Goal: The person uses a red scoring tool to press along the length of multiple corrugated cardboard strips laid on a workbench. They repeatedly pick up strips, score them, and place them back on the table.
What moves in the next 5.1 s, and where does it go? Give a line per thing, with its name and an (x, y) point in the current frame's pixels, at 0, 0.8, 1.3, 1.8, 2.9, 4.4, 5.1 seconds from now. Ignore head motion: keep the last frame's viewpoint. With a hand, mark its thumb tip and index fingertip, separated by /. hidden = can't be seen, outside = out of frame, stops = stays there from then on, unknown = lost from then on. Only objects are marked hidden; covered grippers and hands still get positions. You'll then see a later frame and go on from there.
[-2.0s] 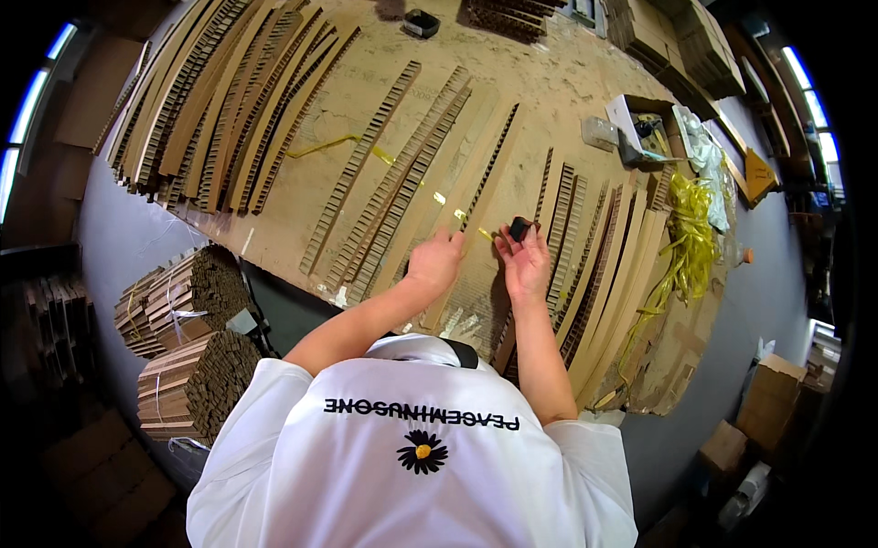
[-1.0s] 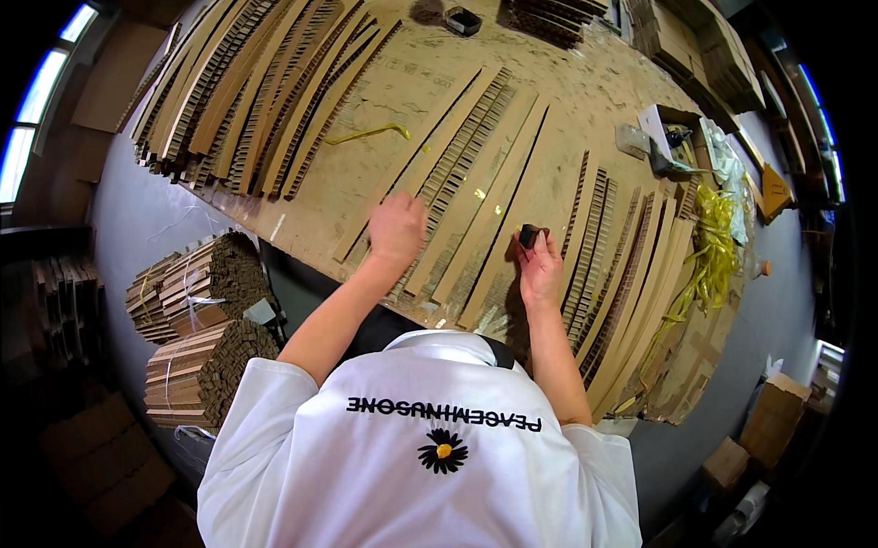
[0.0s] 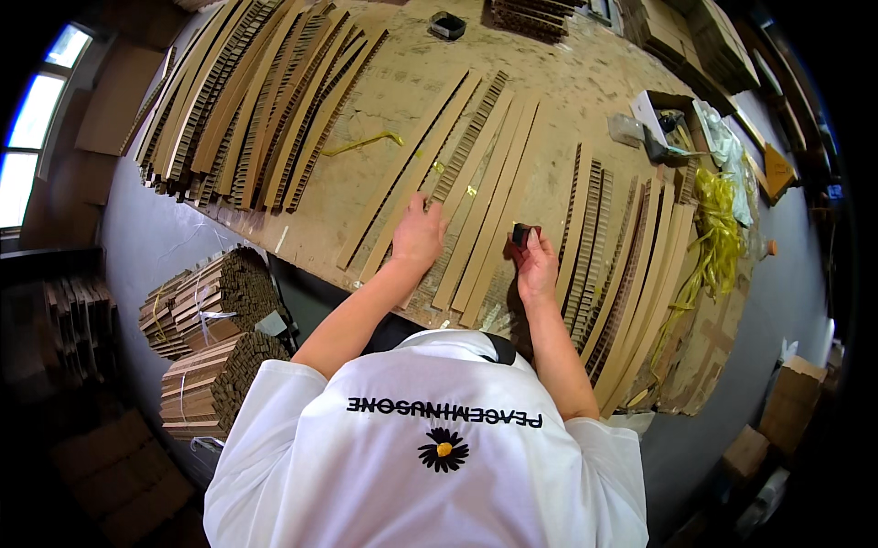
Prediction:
red and black hand tool: (521, 234) (522, 234) (515, 221) (440, 214) (437, 99) (421, 112) (421, 114)
honeycomb cardboard strip: (398, 164) (398, 164) (421, 164) (373, 147) (355, 114) (349, 135) (359, 140)
honeycomb cardboard strip: (417, 169) (417, 169) (440, 175) (391, 160) (387, 156) (386, 149) (384, 146)
honeycomb cardboard strip: (446, 181) (448, 187) (448, 187) (393, 159) (393, 150) (402, 159) (402, 159)
honeycomb cardboard strip: (461, 192) (461, 192) (461, 192) (406, 169) (405, 161) (395, 162) (395, 162)
honeycomb cardboard strip: (480, 197) (480, 197) (480, 197) (413, 173) (411, 165) (407, 173) (407, 173)
honeycomb cardboard strip: (494, 201) (494, 201) (494, 201) (424, 183) (431, 185) (417, 181) (417, 181)
honeycomb cardboard strip: (508, 208) (508, 208) (498, 208) (432, 189) (433, 184) (427, 190) (427, 190)
left hand: (444, 228)/(434, 207) (427, 210)/(423, 196) (403, 197)/(390, 180) (377, 185)/(352, 173) (417, 184)/(374, 161) (403, 173)/(380, 148) (401, 172)/(387, 152)
right hand: (533, 231)/(526, 229) (533, 232)/(525, 228) (526, 215)/(518, 209) (443, 208)/(439, 208) (443, 104)/(434, 92) (425, 116)/(418, 107) (430, 113)/(414, 107)

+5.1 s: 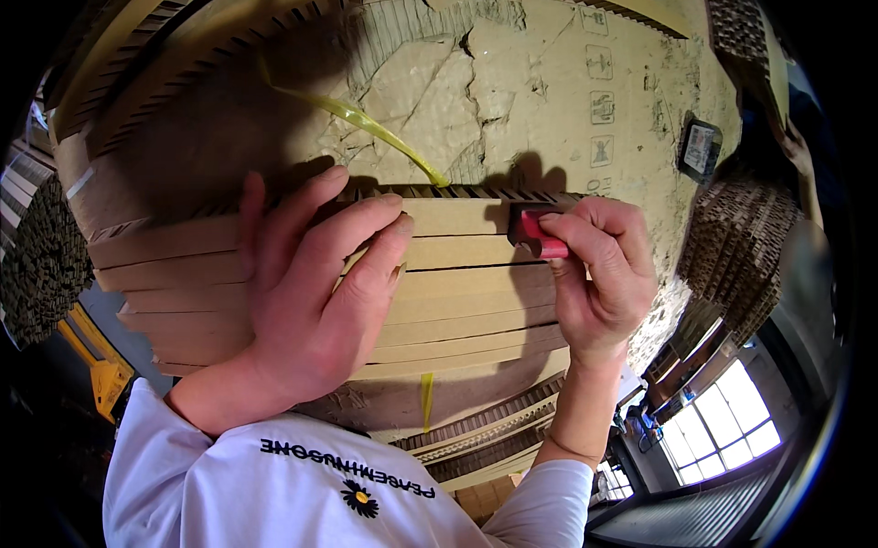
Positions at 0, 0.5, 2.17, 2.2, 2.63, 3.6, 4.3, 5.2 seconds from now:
red and black hand tool: (536, 232) (533, 233) (541, 253) (541, 252) (539, 245) (542, 273) (543, 266) (542, 299)
honeycomb cardboard strip: (377, 216) (403, 216) (406, 210) (401, 208) (361, 201) (361, 200) (340, 203) (374, 169)
honeycomb cardboard strip: (409, 252) (420, 252) (408, 246) (405, 244) (359, 240) (361, 236) (339, 240) (367, 208)
honeycomb cardboard strip: (405, 282) (405, 282) (405, 282) (405, 282) (405, 282) (405, 282) (339, 285) (369, 261)
left hand: (376, 264)/(397, 222) (362, 270)/(401, 240) (370, 257)/(392, 197) (369, 256)/(389, 192) (313, 250)/(343, 185) (314, 244)/(345, 179) (290, 281)/(325, 196) (285, 250)/(339, 160)
right hand: (544, 241)/(550, 219) (543, 244)/(548, 221) (548, 259)/(554, 247) (547, 258)/(555, 246) (546, 251)/(555, 242) (544, 279)/(553, 270) (548, 270)/(556, 265) (544, 302)/(556, 298)

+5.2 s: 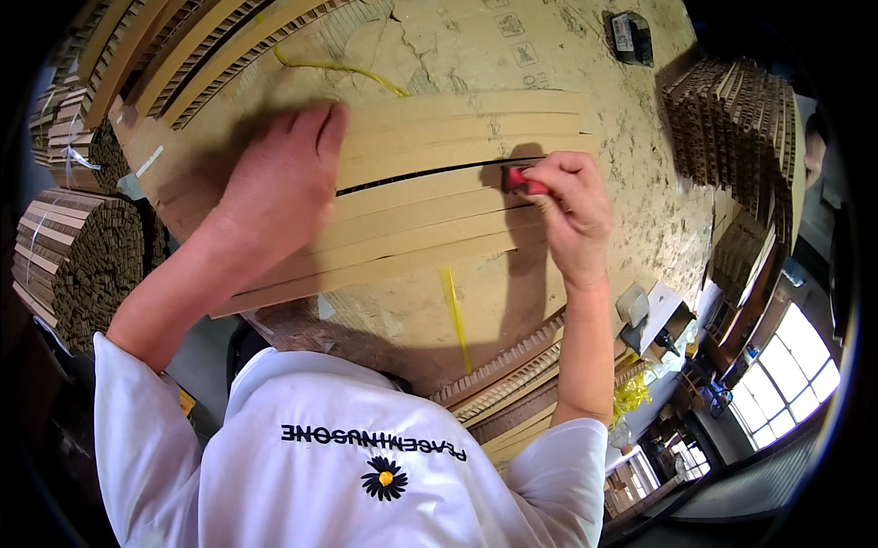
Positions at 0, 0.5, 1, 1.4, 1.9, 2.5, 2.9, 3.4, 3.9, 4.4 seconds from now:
red and black hand tool: (521, 179) (509, 176) (509, 176) (507, 175) (527, 202) (517, 200) (515, 200) (533, 222) (511, 219) (513, 227)
honeycomb cardboard strip: (381, 223) (381, 223) (381, 223) (381, 223) (381, 223) (381, 223) (388, 217) (394, 166) hidden hidden
left hand: (311, 182)/(337, 105) (319, 168)/(340, 82) (232, 32)/outside (341, 202)/(341, 181) (365, 193)/(352, 188) (281, 31)/(260, 13) (370, 217)/(368, 208) (367, 174)/(362, 165) (385, 233)/(385, 222) (388, 237)/(388, 231)
right hand: (527, 185)/(530, 172) (514, 186)/(514, 169) (513, 183)/(515, 170) (517, 180)/(519, 168) (528, 211)/(534, 194) (517, 208)/(521, 193) (517, 204)/(519, 192) (533, 229)/(541, 215) (514, 231)/(518, 216) (520, 235)/(518, 219)

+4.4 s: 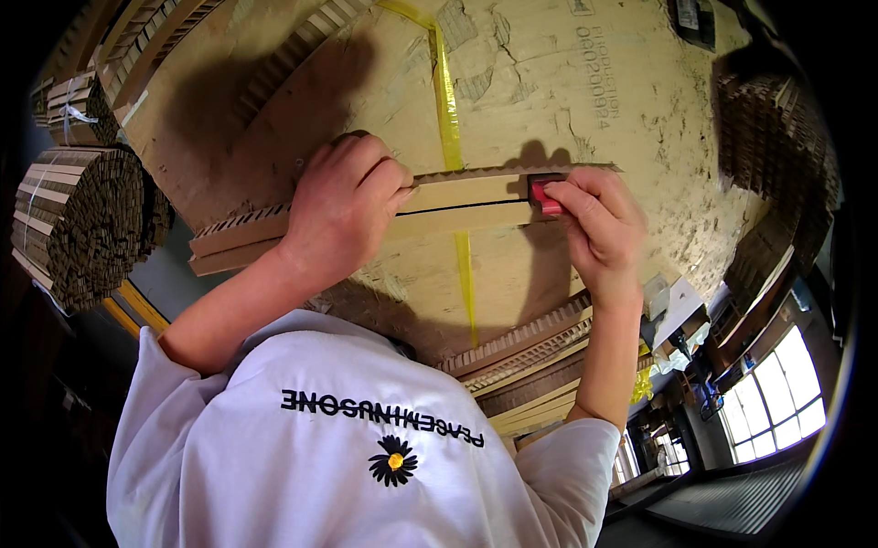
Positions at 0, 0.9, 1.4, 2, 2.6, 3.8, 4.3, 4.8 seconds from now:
red and black hand tool: (546, 196) (675, 212) (529, 224) (526, 219) (626, 355) (481, 266) (472, 301) (471, 315)
honeycomb cardboard strip: (412, 196) (416, 192) (414, 195) (395, 199) outside outside stops
honeycomb cardboard strip: (412, 222) (412, 222) (412, 222) (397, 224) (388, 20) outside stops
honeycomb cardboard strip: hidden hidden hidden hidden hidden (488, 183) (460, 180) (460, 180)
honeycomb cardboard strip: hidden hidden hidden hidden hidden (470, 183) (450, 174) (453, 177)
honeycomb cardboard strip: hidden hidden hidden hidden hidden (464, 228) (451, 243) (454, 255)
left hand: (398, 192)/(399, 185) (399, 190)/(399, 183) (401, 191)/(401, 184) (361, 259)/(364, 187) (292, 90)/outside (399, 173)/(413, 142) (378, 225)/(394, 221) (389, 194)/(395, 182)
right hand: (552, 206)/(554, 188) (669, 221)/(680, 218) (531, 236)/(537, 221) (532, 234)/(533, 219) (621, 360)/(639, 364) (488, 275)/(488, 261) (479, 305)/(477, 293) (475, 321)/(471, 309)

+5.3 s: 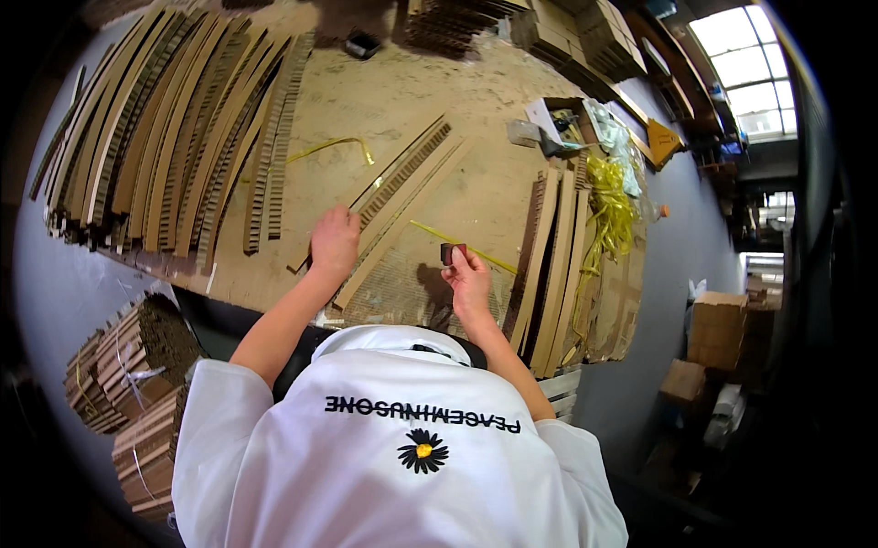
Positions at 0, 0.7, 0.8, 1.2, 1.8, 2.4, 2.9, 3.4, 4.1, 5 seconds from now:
red and black hand tool: (453, 253) (401, 204) (390, 212) (470, 152) (401, 195) (385, 202) (383, 205) (384, 197) (384, 221) (380, 224)
honeycomb cardboard strip: (368, 185) (368, 185) (366, 185) (344, 226) (331, 241) (327, 238) (327, 238) (327, 238) (329, 239) (337, 239)
honeycomb cardboard strip: (380, 196) (376, 196) (374, 194) (351, 238) (338, 252) stops
honeycomb cardboard strip: (390, 214) (383, 205) (382, 201) (358, 248) (345, 261) stops
honeycomb cardboard strip: (398, 223) (389, 215) (389, 208) (366, 258) (354, 270) stops
left hand: (351, 230)/(351, 223) (380, 255)/(352, 204) (377, 256)/(350, 205) (354, 287)/(315, 242) (357, 283)/(323, 241) (357, 286)/(324, 237) (356, 285)/(331, 238) (358, 290)/(345, 239) stops
right hand: (457, 249)/(454, 250) (404, 196)/(400, 197) (393, 204)/(390, 205) (473, 148)/(472, 140) (405, 198)/(401, 191) (391, 202)/(386, 196) (388, 203)/(384, 199) (389, 199)/(385, 193) (391, 224)/(384, 216) (383, 225)/(378, 219)

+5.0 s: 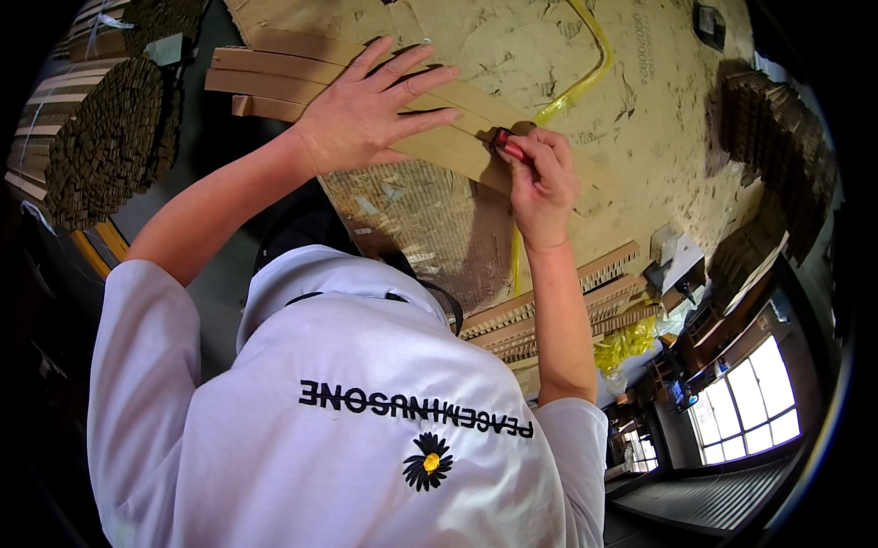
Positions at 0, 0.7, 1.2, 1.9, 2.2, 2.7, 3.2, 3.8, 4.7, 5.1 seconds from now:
red and black hand tool: (506, 142) (503, 155) (480, 153) (480, 153) (477, 152) (577, 179) (515, 195) (511, 193) (583, 213) (540, 296)
honeycomb cardboard strip: (446, 89) (423, 73) (423, 73) (423, 73) (423, 73) (423, 73) (423, 73) (423, 73) (449, 79) (469, 43)
honeycomb cardboard strip: (432, 110) (416, 95) (416, 95) (416, 95) (416, 95) (416, 95) (416, 95) (416, 95) (439, 99) (466, 69)
honeycomb cardboard strip: (425, 132) (409, 118) (401, 118) (401, 117) (402, 120) (402, 120) (419, 125) (425, 127) (439, 134) (476, 117)
honeycomb cardboard strip: (418, 149) (418, 149) (399, 144) (399, 144) (399, 145) (400, 144) (418, 149) (421, 150) (425, 150) (462, 134)
left hand: (395, 157)/(458, 115) (395, 152)/(429, 130) (399, 153)/(428, 134) (399, 162)/(422, 154) (399, 162)/(420, 153) (390, 158)/(415, 151) (390, 156)/(416, 150) (392, 154)/(415, 149) (392, 136)/(448, 87) (403, 115)/(465, 18)
right hand: (506, 148)/(513, 139) (500, 170)/(511, 155) (481, 162)/(487, 150) (478, 159)/(483, 149) (481, 158)/(483, 148) (560, 188)/(573, 183) (514, 202)/(521, 193) (511, 198)/(518, 190) (582, 223)/(587, 218) (548, 298)/(544, 291)

